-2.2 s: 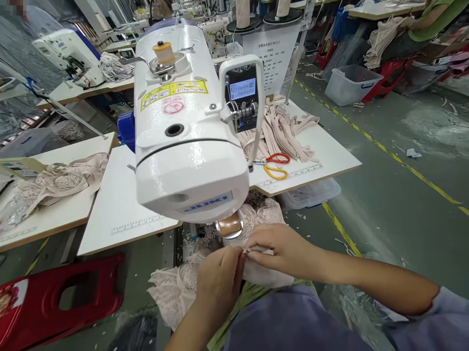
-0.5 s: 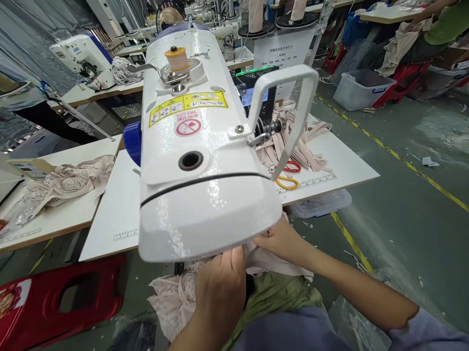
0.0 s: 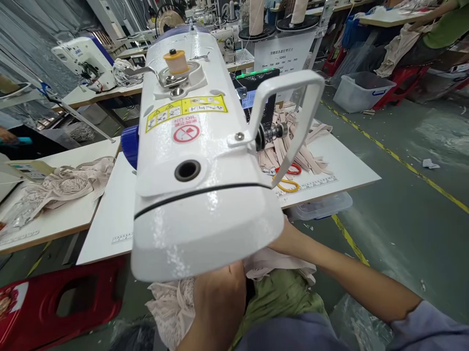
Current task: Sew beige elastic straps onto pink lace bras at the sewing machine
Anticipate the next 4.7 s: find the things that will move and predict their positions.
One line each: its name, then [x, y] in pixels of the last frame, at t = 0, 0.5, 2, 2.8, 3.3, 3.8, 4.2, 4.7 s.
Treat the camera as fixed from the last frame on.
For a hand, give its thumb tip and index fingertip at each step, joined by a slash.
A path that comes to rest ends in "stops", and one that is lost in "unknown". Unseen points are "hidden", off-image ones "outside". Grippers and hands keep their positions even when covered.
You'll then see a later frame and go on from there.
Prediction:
pink lace bra: [267, 262] [268, 262] [232, 312] [254, 305] [252, 308] [249, 312] [247, 316] [242, 313]
red and yellow scissors: [287, 177] [287, 177] [287, 177] [287, 177] [288, 173] [323, 208] [281, 302] [270, 301]
left hand: [233, 258]/[237, 243] [228, 260]/[234, 243] [207, 281]/[207, 283] [231, 273]/[235, 286] unknown
right hand: [246, 231]/[233, 224] [244, 232]/[230, 224] [220, 273]/[225, 269] [236, 279]/[228, 276] [285, 166]/[286, 155] [319, 209]/[313, 196] [292, 312]/[277, 290] [278, 307]/[262, 292]

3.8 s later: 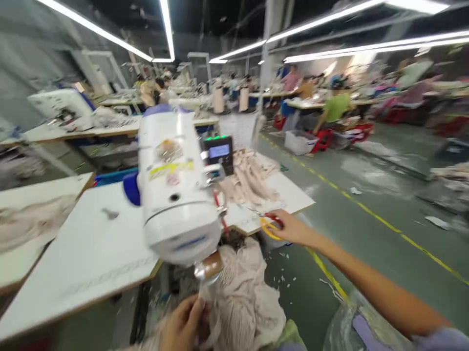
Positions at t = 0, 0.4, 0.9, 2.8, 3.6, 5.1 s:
pink lace bra: [217, 328] [215, 329] [211, 329] [246, 316] [233, 273] [234, 269]
red and yellow scissors: [269, 224] [251, 312] [242, 313] [248, 205] stops
right hand: [267, 226]/[264, 217] [255, 324]/[243, 304] [244, 322]/[230, 309] [241, 280]/[231, 297] [209, 239]/[207, 239] [211, 237]/[212, 238]

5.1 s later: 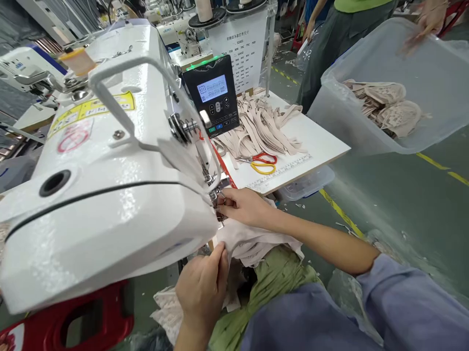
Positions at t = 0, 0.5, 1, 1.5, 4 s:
pink lace bra: [249, 242] [253, 239] [250, 263] [256, 284] hidden
left hand: [224, 252]/[222, 245] [230, 255]/[231, 248] [219, 271]/[216, 258] [239, 293]/[243, 289] unknown
right hand: [218, 209]/[219, 209] [225, 206]/[227, 207] [242, 237]/[240, 237] [269, 328]/[258, 331] [247, 146]/[248, 152]

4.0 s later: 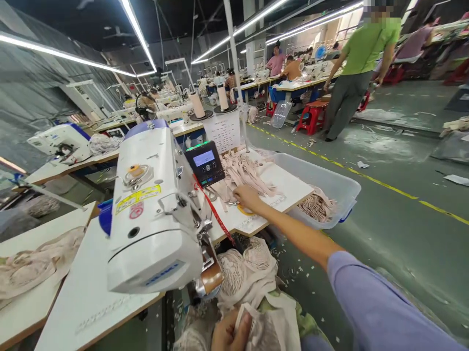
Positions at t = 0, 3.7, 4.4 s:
right hand: [231, 193]/[232, 198] [204, 249]/[200, 250] [203, 249]/[199, 249]

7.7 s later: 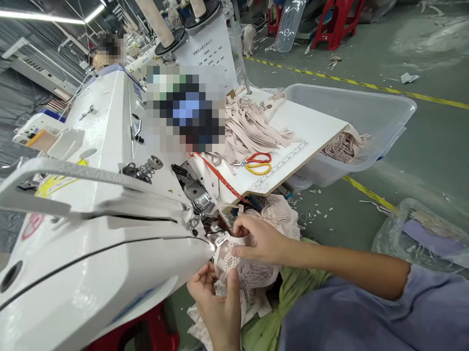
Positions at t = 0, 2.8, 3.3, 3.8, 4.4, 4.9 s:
pink lace bra: [245, 263] hidden hidden [259, 264] [240, 301] [242, 297]

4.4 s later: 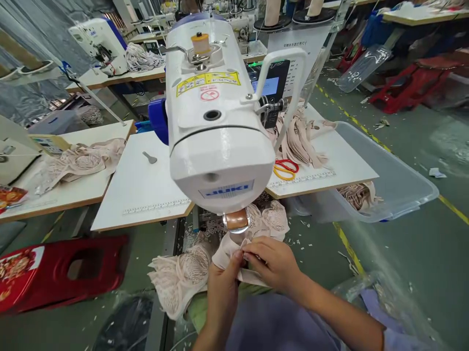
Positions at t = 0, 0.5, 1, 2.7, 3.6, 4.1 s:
pink lace bra: [234, 257] [235, 257] [232, 253] [238, 254] [235, 231] [232, 230]
left hand: [241, 250]/[242, 248] [251, 263]/[255, 264] [244, 256]/[247, 255] unknown
right hand: [247, 252]/[241, 252] [256, 258]/[257, 266] [250, 256]/[250, 261] [256, 249]/[255, 254] [243, 219]/[245, 220] [246, 213]/[243, 214]

